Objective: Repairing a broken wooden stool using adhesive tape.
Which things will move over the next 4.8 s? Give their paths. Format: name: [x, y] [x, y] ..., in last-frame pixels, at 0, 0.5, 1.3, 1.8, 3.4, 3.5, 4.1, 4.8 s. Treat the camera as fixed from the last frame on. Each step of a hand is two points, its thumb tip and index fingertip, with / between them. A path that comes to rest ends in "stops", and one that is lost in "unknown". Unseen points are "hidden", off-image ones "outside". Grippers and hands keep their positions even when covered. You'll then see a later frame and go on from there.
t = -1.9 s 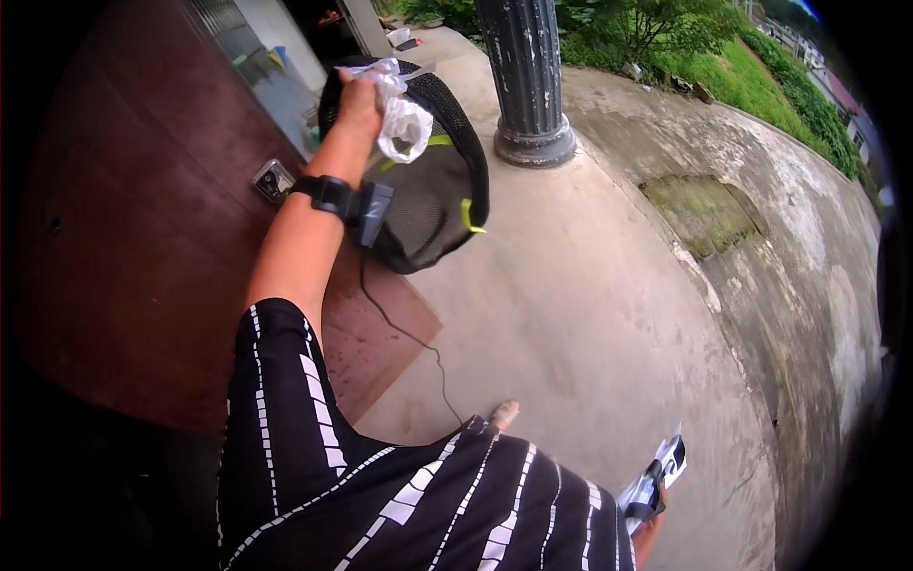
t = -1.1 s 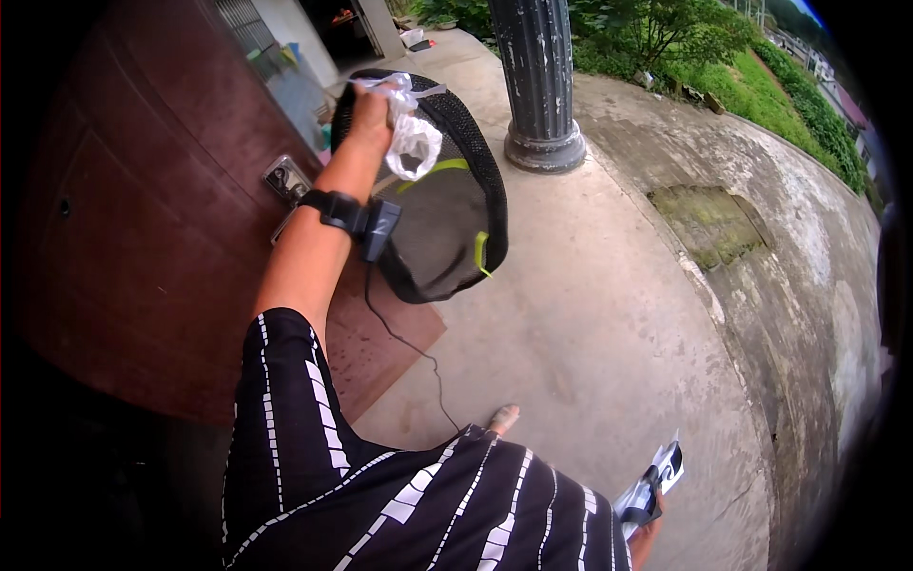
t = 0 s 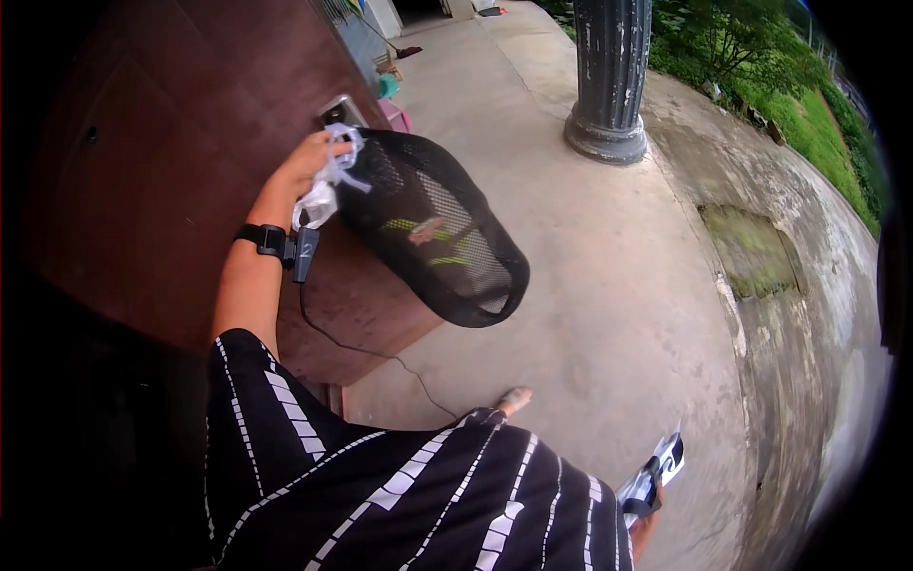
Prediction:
black mesh basket with green trim: [431, 228] [367, 235] [384, 218] [386, 215] hidden hidden hidden hidden
small crumpled white plastic bag: [315, 206] [293, 205] [304, 198] [309, 203] [523, 564] outside outside outside
clear plastic packet with black straps: [651, 478] [642, 469] [621, 472] [618, 485] outside outside outside [337, 542]
white plastic string: [342, 154] [321, 164] [330, 161] [331, 163] hidden hidden outside hidden
left hand: [352, 141]/[355, 138] [324, 145]/[326, 135] [326, 139]/[325, 137] [329, 141]/[328, 138] outside outside outside outside
right hand: [661, 481]/[656, 466] [652, 470]/[644, 459] [638, 461]/[630, 449] [635, 467]/[629, 455] outside outside outside [313, 544]/[319, 552]

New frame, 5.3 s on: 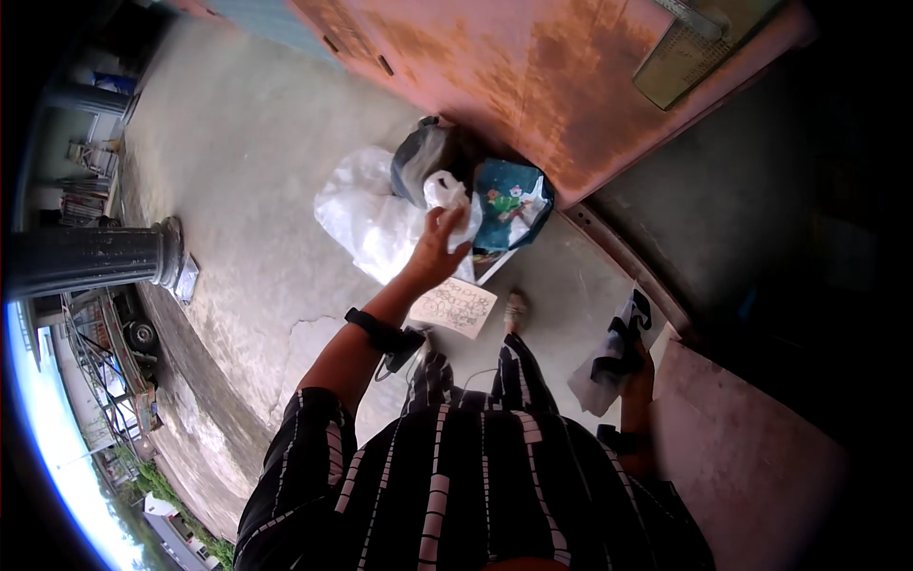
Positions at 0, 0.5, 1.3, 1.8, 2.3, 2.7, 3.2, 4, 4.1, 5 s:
small crumpled white plastic bag: [445, 193] [433, 167] hidden hidden hidden hidden hidden hidden hidden hidden
clear plastic packet with black straps: [613, 357] [599, 387] [568, 318] [528, 278] [478, 205] [480, 213] [480, 213] [480, 213] [480, 213] hidden
white plastic string: hidden hidden hidden hidden [578, 299] [596, 297] [613, 270] [712, 309] [724, 299] [771, 136]
left hand: [465, 240]/[461, 203] [450, 208]/[429, 186] [517, 291]/[520, 269] [503, 290]/[508, 273] [458, 227]/[441, 216] [472, 280]/[470, 273] [519, 317]/[529, 257] [717, 312]/[709, 328] [731, 304]/[725, 323] [766, 133]/[765, 154]
right hand: [634, 329]/[621, 320] [619, 367]/[605, 356] [592, 294]/[589, 285] [566, 272]/[559, 271] [592, 317]/[589, 315] [611, 320]/[610, 310] [637, 319]/[639, 291] [713, 370]/[710, 351] [717, 365]/[714, 344] [764, 191]/[747, 172]

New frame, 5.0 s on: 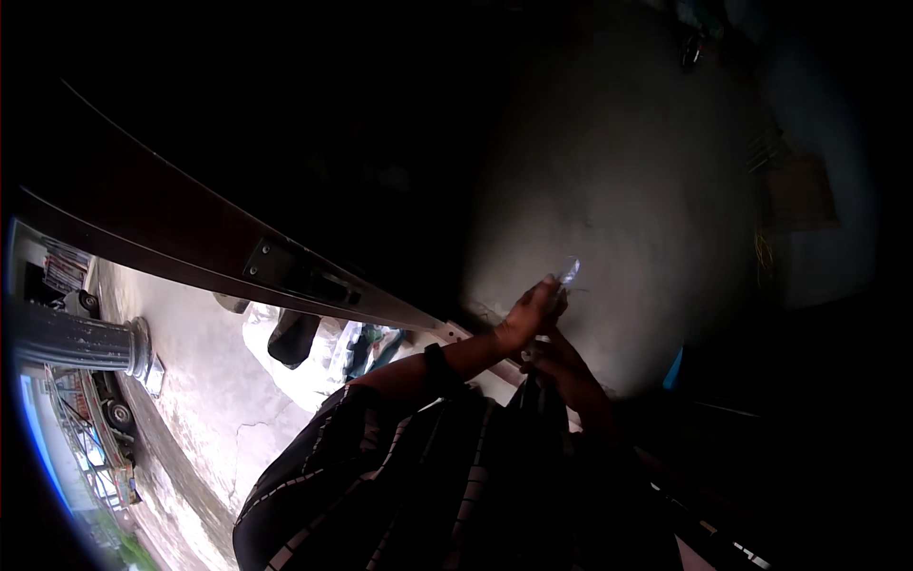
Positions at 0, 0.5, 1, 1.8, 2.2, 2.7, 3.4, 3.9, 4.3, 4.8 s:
white plastic string: [566, 274] [589, 228] [536, 128] [450, 55] [414, 48] [379, 44] [354, 57] [316, 102] [316, 116] [317, 135]
left hand: [554, 277]/[557, 298] [579, 217]/[577, 226] [525, 111]/[529, 120] [440, 52]/[453, 55] [400, 45]/[412, 48] [374, 45]/[383, 50] [353, 59]/[355, 64] [314, 101]/[313, 105] [278, 138]/[276, 141] [311, 140]/[312, 141]
right hand: [538, 348]/[534, 322] [591, 218]/[587, 224] [537, 122]/[532, 129] [447, 44]/[446, 45] [409, 45]/[410, 46] [372, 40]/[372, 40] [350, 55]/[348, 56] [347, 63]/[344, 70] [354, 62]/[355, 67] [354, 66]/[356, 71]

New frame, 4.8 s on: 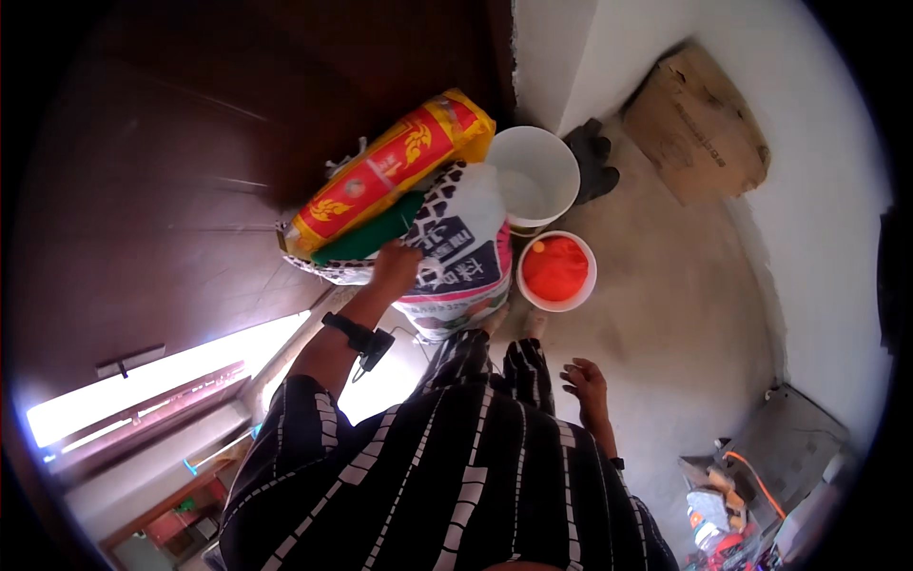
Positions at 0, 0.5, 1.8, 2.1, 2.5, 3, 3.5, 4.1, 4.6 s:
white plastic string: [428, 267] hidden [453, 328] hidden hidden hidden hidden hidden hidden
white printed sack with patterned edge: [435, 228] [434, 232] [392, 313] [412, 302] stops
yellow and red sack: [388, 168] [388, 168] [400, 231] [415, 227] [445, 208] [446, 203] [430, 202] [435, 211] [435, 211]
clear plastic bag of strings: hidden hidden [407, 146] [407, 146] [447, 131] [438, 141] [435, 141] hidden hidden
left hand: [411, 260]/[413, 259] [419, 260]/[421, 258] [430, 320]/[437, 312] [365, 184]/[365, 172] [429, 125]/[426, 120] [416, 161]/[420, 143] [394, 156]/[403, 142] [423, 350]/[428, 339] [542, 391]/[547, 382]
right hand: [570, 363]/[572, 355] [573, 285]/[583, 263] [419, 235]/[412, 228] [417, 249]/[410, 239] [415, 254]/[408, 243] [409, 245]/[404, 234] [415, 217]/[401, 204] [597, 348]/[606, 327] [586, 470]/[595, 462]

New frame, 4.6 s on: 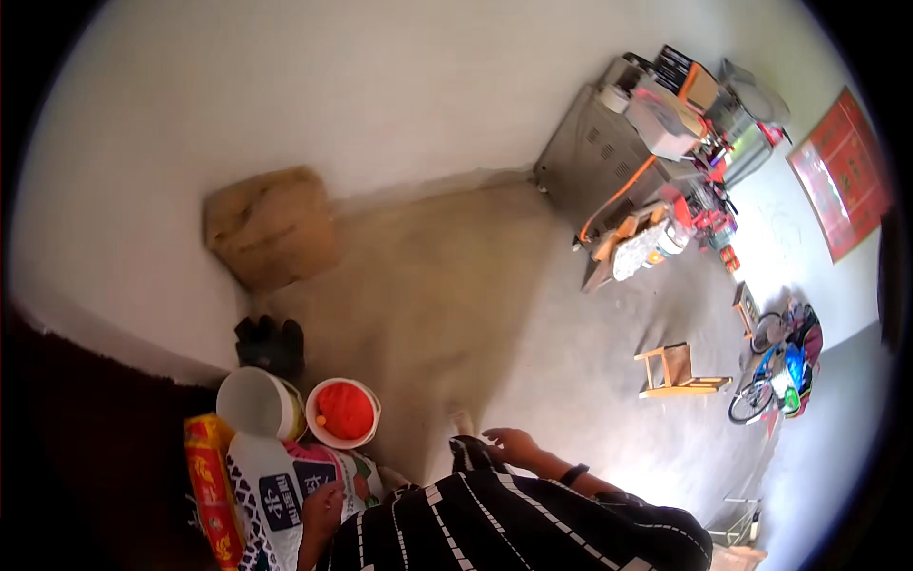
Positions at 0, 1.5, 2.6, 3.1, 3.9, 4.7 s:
roll of beige adhesive tape: [615, 98] [615, 98] [615, 98] [607, 96] [596, 101] [617, 136]
left hand: [338, 486]/[339, 478] [504, 168]/[501, 172] [603, 89]/[583, 89] [602, 91]/[592, 100] [588, 97]/[584, 103] [609, 129]/[613, 139]
right hand: [485, 442]/[484, 429] [580, 334]/[579, 330] [604, 221]/[604, 228] [603, 237]/[604, 242] [618, 152]/[617, 162] [625, 142]/[628, 157]

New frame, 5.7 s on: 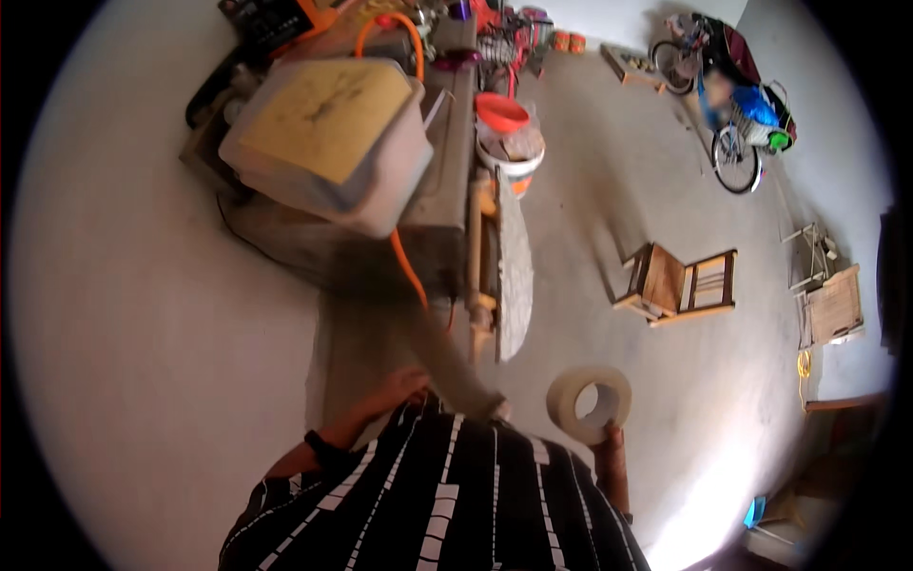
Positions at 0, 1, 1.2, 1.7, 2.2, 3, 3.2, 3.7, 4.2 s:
roll of beige adhesive tape: [589, 403] [620, 429] [639, 426] [653, 423] [652, 426] [665, 476] [665, 494] [651, 531] [687, 524]
wooden stool with round pale top: [499, 268] [506, 258] [505, 261] [530, 261] [550, 263] [595, 280] [613, 289] [674, 356] [725, 376]
left hand: [420, 372]/[424, 368] [478, 280]/[458, 274] [476, 276]/[449, 268] [505, 269]/[486, 264] [535, 259]/[528, 266] [571, 269]/[565, 270] [590, 278]/[584, 279] [657, 342]/[653, 343] [713, 368]/[710, 368]
right hand: [609, 418]/[601, 399] [636, 444]/[620, 435] [657, 437]/[639, 430] [670, 431]/[649, 431] [664, 441]/[646, 438] [667, 490]/[654, 480] [664, 508]/[655, 499] [647, 545]/[639, 535] [681, 541]/[677, 528]

